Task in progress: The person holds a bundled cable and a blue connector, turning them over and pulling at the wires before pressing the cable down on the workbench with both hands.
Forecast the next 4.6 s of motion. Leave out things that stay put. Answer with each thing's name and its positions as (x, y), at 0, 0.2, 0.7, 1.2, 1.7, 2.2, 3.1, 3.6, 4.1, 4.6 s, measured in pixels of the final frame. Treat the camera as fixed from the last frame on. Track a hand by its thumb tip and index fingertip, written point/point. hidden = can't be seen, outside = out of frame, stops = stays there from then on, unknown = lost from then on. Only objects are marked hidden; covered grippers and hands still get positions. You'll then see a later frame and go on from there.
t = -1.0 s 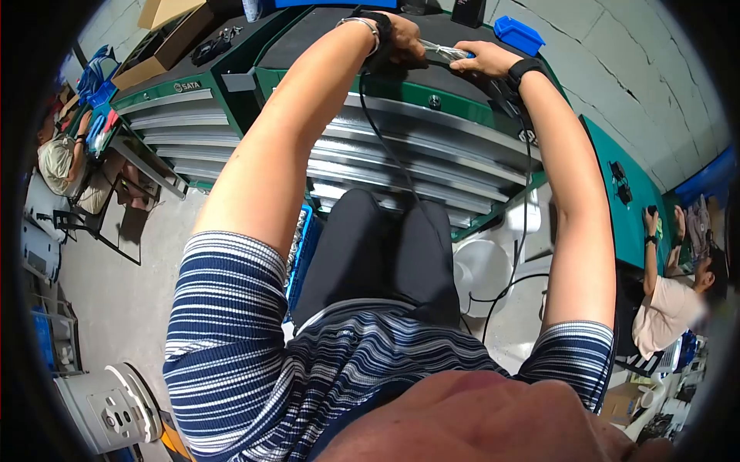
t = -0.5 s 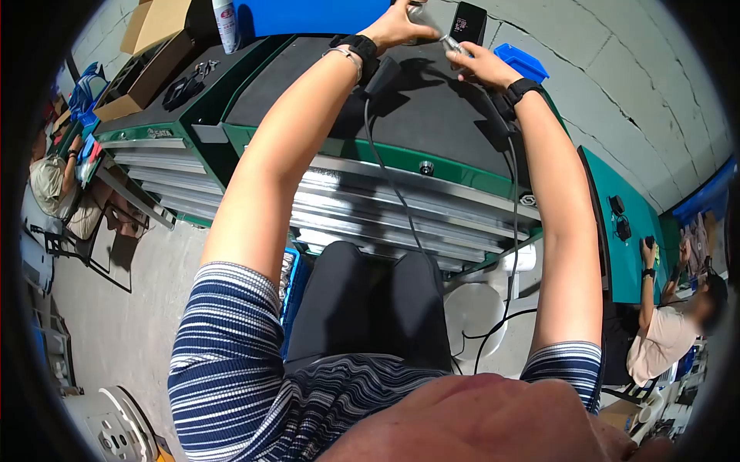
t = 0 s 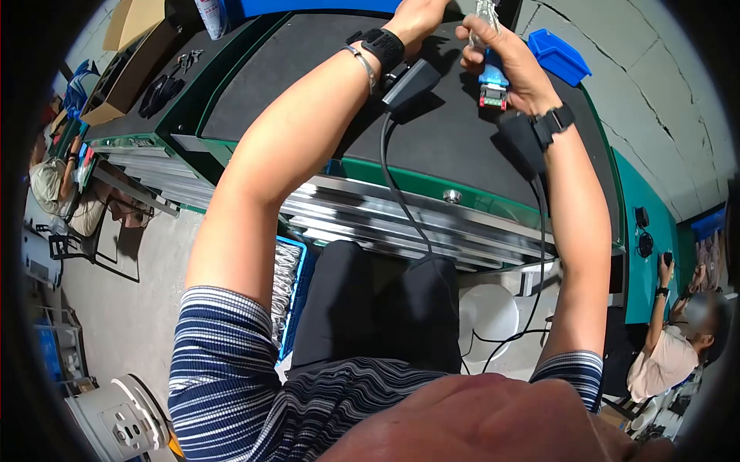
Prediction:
bundled silver cable with blue connector: (489, 37) (453, 37) (447, 39) (509, 40) (506, 28) (502, 34) (501, 39) (493, 38) (495, 45) (496, 38)
left hand: outside outside outside (488, 22)/(490, 53) (481, 21)/(481, 39) (477, 38)/(471, 19) (494, 29)/(487, 36) (479, 24)/(476, 43) (484, 45)/(482, 48) (488, 30)/(477, 31)
right hand: (472, 20)/(459, 25) (413, 52)/(420, 37) (413, 51)/(418, 45) (523, 17)/(504, 20) (505, 23)/(493, 20) (510, 29)/(492, 26) (520, 24)/(497, 32) (518, 19)/(495, 26) (513, 28)/(484, 33) (516, 21)/(484, 19)

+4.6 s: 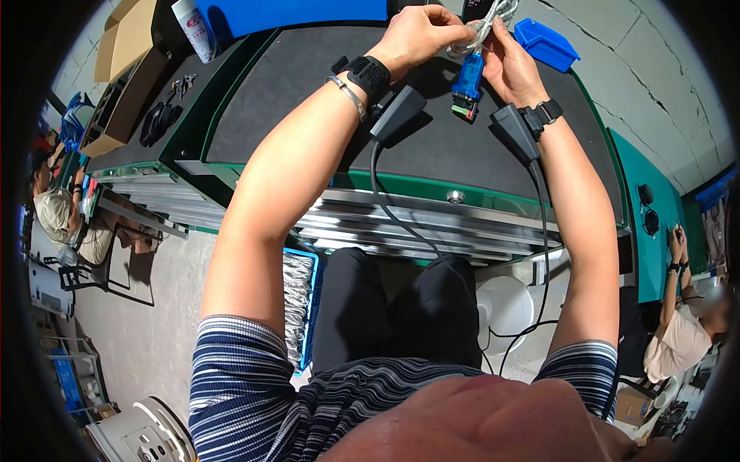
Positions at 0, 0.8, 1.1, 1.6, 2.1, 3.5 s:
bundled silver cable with blue connector: (482, 37) (479, 36) (473, 33) (456, 34) (453, 35) (452, 41)
left hand: (473, 31)/(463, 32) (472, 28)/(467, 29) (473, 28)/(470, 28) (456, 28)/(448, 30) (446, 22)/(445, 28) (440, 20)/(443, 30)
right hand: (500, 18)/(468, 19) (493, 19)/(474, 27) (487, 22)/(467, 23) (458, 35)/(446, 29) (455, 38)/(441, 32) (456, 39)/(449, 34)

